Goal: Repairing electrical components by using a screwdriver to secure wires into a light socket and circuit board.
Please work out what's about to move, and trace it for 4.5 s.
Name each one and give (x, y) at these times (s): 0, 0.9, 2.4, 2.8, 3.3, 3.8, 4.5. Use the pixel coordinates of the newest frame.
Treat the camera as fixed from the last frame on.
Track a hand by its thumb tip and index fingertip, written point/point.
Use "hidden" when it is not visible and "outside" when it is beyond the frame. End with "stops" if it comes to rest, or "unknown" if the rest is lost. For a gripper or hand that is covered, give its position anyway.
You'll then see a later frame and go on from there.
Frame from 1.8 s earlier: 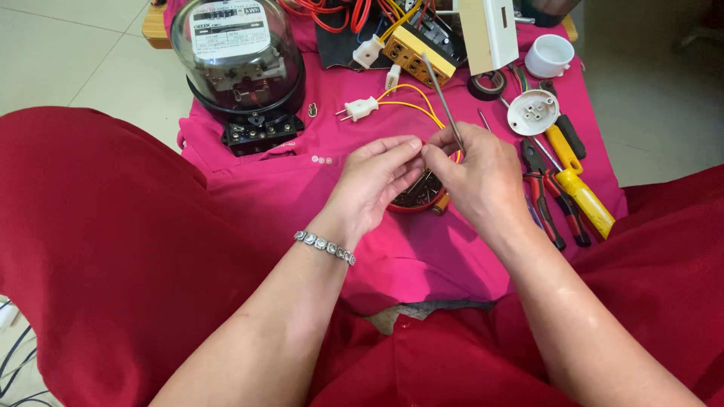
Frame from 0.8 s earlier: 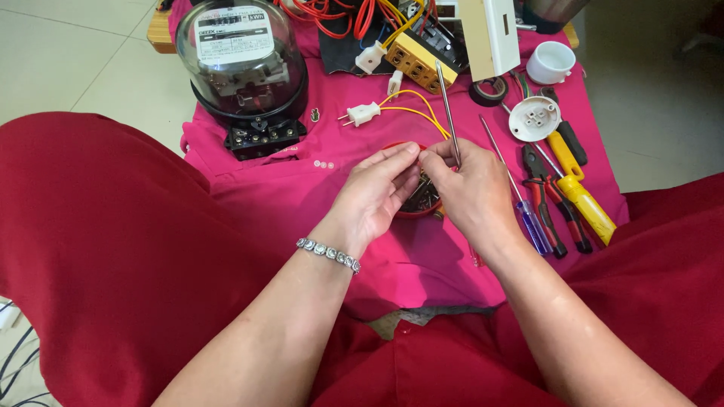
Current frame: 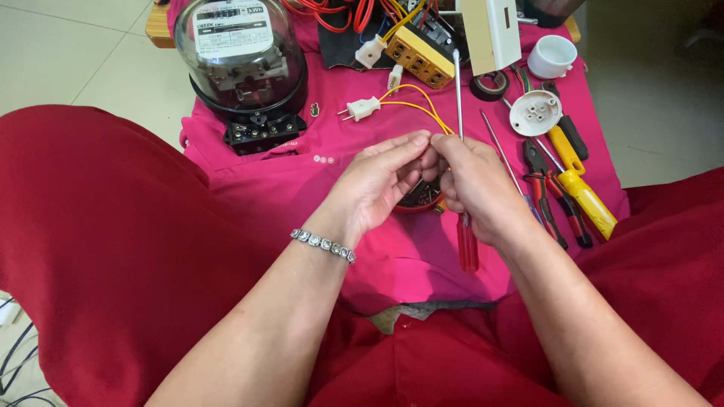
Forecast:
red-handled flathead screwdriver: (462, 147) (462, 151) (460, 159) (460, 161) (451, 191) (424, 183) (419, 177)
left hand: (430, 137)/(428, 134) (421, 138)/(418, 134) (419, 138)/(415, 138) (420, 138)/(418, 138) (381, 121)/(386, 128) (361, 111)/(373, 116) (363, 113)/(376, 118)
right hand: (439, 138)/(427, 160) (434, 135)/(432, 150) (427, 141)/(427, 151) (426, 144)/(427, 151) (439, 137)/(430, 158) (432, 194)/(419, 176) (426, 188)/(412, 172)

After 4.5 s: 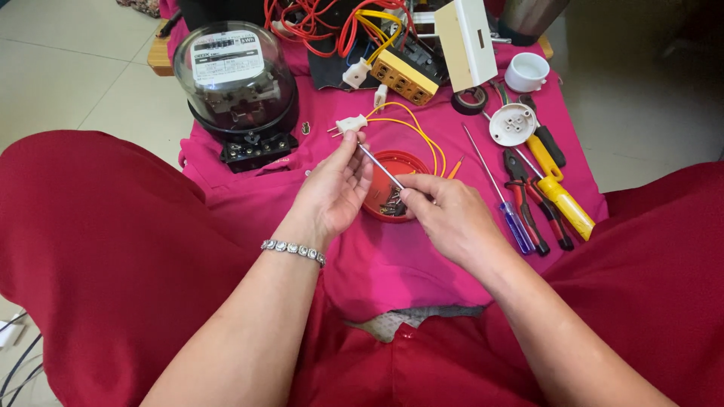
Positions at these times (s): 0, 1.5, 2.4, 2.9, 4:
red-handled flathead screwdriver: (403, 190) (419, 224) (423, 180) (421, 182) (446, 208)
left hand: (348, 132)/(362, 135) (355, 126)/(367, 131) (375, 175)/(374, 171) (383, 169)/(381, 162) (415, 182)/(415, 176)
right hand: (409, 200)/(396, 185) (399, 190)/(385, 189) (430, 183)/(418, 183) (428, 185)/(417, 185) (421, 171)/(423, 180)

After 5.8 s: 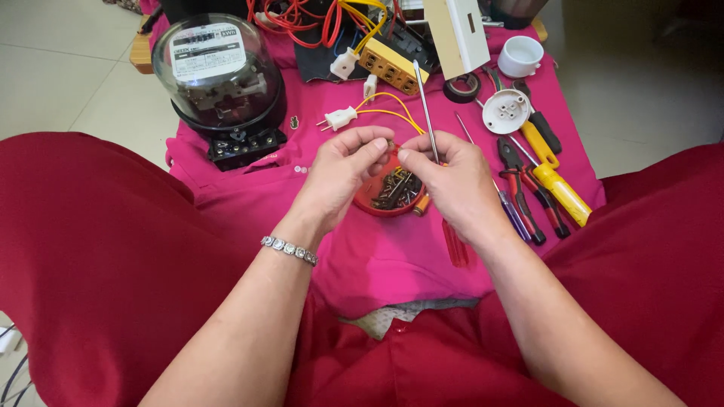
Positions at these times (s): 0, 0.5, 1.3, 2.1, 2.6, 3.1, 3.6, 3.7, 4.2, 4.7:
red-handled flathead screwdriver: (437, 158) (432, 163) (428, 167) (430, 170) (431, 166) (430, 165) (429, 163) (429, 164) (424, 164) (421, 158)
small metal screw terminal: (391, 145) (392, 155) (394, 161) (395, 164) (396, 160) stops
left hand: (384, 140)/(390, 131) (386, 149)/(394, 143) (388, 157)/(396, 151) (388, 163)/(398, 157) (386, 161)/(395, 149) (385, 158)/(390, 147) (388, 161)/(394, 152) stops
right hand: (406, 159)/(405, 153) (402, 166)/(399, 161) (401, 175)/(401, 172) (405, 176)/(400, 173) (406, 166)/(401, 163) (404, 163)/(399, 163) (406, 163)/(398, 167) (403, 164)/(398, 165) (400, 163)/(395, 179) (405, 156)/(399, 169)

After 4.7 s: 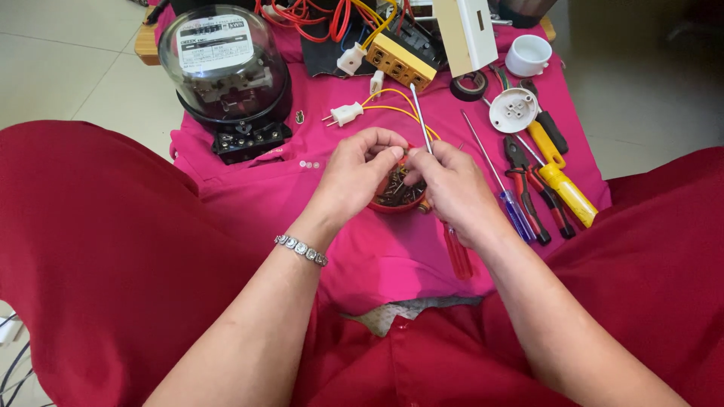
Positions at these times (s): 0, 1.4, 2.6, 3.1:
red-handled flathead screwdriver: (431, 155) (439, 170) (440, 166) (432, 159)

